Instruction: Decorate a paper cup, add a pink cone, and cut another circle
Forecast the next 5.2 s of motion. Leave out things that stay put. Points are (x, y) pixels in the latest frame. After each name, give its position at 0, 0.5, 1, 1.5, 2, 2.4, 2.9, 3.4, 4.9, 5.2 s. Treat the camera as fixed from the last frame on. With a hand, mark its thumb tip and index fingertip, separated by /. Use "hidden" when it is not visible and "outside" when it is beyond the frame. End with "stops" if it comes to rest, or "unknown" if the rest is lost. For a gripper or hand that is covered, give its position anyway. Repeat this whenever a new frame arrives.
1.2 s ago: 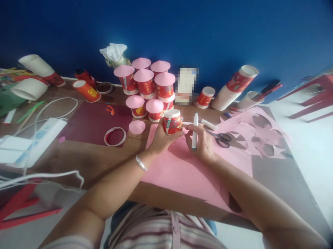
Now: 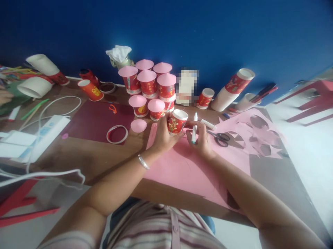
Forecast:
red patterned paper cup: (177, 122) (183, 128) (186, 127) (178, 131) (176, 129) (175, 127) (176, 127) (176, 126) (180, 129) (180, 128)
white marker with teal end: (195, 129) (201, 124) (207, 123) (205, 123) (202, 128) (198, 125) (195, 99) (192, 103) (199, 136) (200, 135)
left hand: (186, 133)/(173, 115) (180, 137)/(178, 115) (189, 142)/(180, 116) (185, 134)/(182, 122) (182, 133)/(178, 117) (181, 132)/(178, 120) (180, 132)/(177, 119) (181, 132)/(178, 119) (182, 130)/(184, 121) unknown
right hand: (185, 133)/(189, 124) (188, 129)/(198, 119) (195, 125)/(203, 116) (192, 132)/(200, 118) (195, 127)/(193, 123) (192, 127)/(190, 118) (196, 104)/(189, 100) (193, 105)/(188, 103) (185, 143)/(188, 131) (186, 143)/(190, 131)

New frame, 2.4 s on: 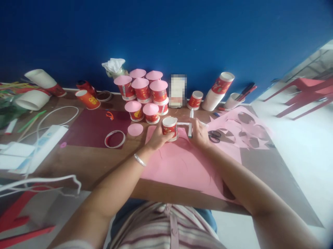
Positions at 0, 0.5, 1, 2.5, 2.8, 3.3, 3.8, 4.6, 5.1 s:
white marker with teal end: (190, 124) (186, 101) (185, 105) (192, 134) (193, 133) (191, 133) (191, 134) (191, 135) (193, 137)
right hand: (185, 127)/(183, 119) (188, 106)/(181, 102) (186, 107)/(181, 105) (180, 142)/(182, 131) (180, 141)/(184, 130) (179, 140)/(183, 131) (182, 139)/(183, 132) stops

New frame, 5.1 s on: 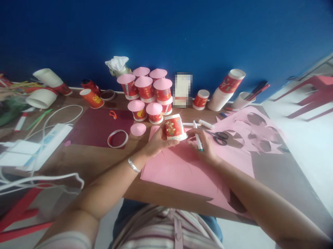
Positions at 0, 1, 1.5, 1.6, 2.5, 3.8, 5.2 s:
red patterned paper cup: (175, 128) (176, 130) (175, 130) (175, 130) (174, 130) (172, 130) (173, 142)
white marker with teal end: (198, 138) (196, 141) (196, 141) (194, 143) (193, 142) (195, 138) (200, 119)
left hand: (180, 142)/(179, 126) (186, 143)/(183, 132) (183, 144)/(181, 133) (184, 144)/(181, 135) (184, 141)/(179, 131) (183, 143)/(175, 126) (168, 125)/(169, 127)
right hand: (186, 141)/(188, 135) (189, 141)/(187, 143) (189, 141)/(187, 144) (188, 142)/(185, 145) (189, 142)/(184, 142) (190, 140)/(186, 137) (196, 113)/(195, 120)

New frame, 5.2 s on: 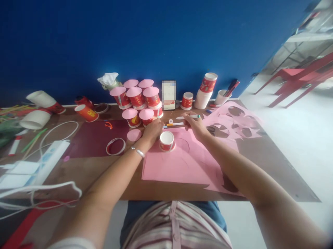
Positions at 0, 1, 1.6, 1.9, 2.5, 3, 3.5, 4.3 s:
white marker with teal end: (187, 118) (184, 124) (178, 122) (175, 126) stops
left hand: (162, 127)/(163, 130) (167, 127)/(166, 127) (166, 125)/(164, 125) (166, 127)/(164, 127) (164, 129)/(167, 129) (160, 127)/(166, 128) (147, 132)/(151, 132) (141, 138)/(140, 132)
right hand: (182, 113)/(183, 118) (176, 123)/(177, 126) (177, 123)/(178, 124) (179, 124)/(178, 125) (183, 126)/(181, 126) (183, 126)/(180, 123) stops

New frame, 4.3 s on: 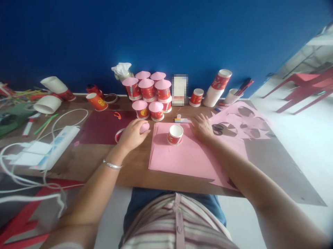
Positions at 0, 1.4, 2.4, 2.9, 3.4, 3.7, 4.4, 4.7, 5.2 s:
white glue stick: hidden (200, 114) (181, 116) (182, 114) (181, 114) (179, 114) (178, 111) (179, 111) (180, 114)
left hand: (149, 130)/(149, 123) (170, 121)/(171, 119) (177, 118)/(174, 116) (177, 116)/(174, 116) (177, 115)/(173, 116) (175, 114)/(171, 120) (171, 110)/(166, 119) (172, 109)/(166, 119) (174, 112)/(168, 121)
right hand: (189, 122)/(187, 119) (199, 114)/(199, 114) (178, 118)/(177, 116) (180, 115)/(178, 116) (181, 113)/(179, 116) (181, 112)/(178, 116) (185, 109)/(181, 111) (183, 111)/(181, 110) (180, 114)/(177, 115)

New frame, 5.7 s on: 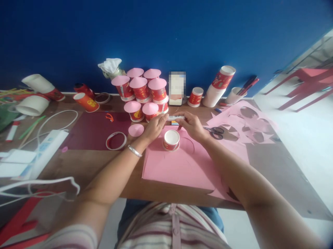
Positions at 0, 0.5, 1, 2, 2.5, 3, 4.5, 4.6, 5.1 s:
left hand: (169, 114)/(164, 124) (168, 114)/(164, 123) (168, 114)/(164, 122) (165, 112)/(164, 124) (165, 115)/(163, 124) (174, 123)/(171, 116) stops
right hand: (174, 119)/(173, 118) (176, 117)/(173, 118) (176, 117)/(174, 117) (176, 117)/(175, 117) (179, 115)/(178, 121) (179, 115)/(177, 119) (181, 113)/(182, 126) (180, 114)/(180, 125) (180, 115)/(181, 123)

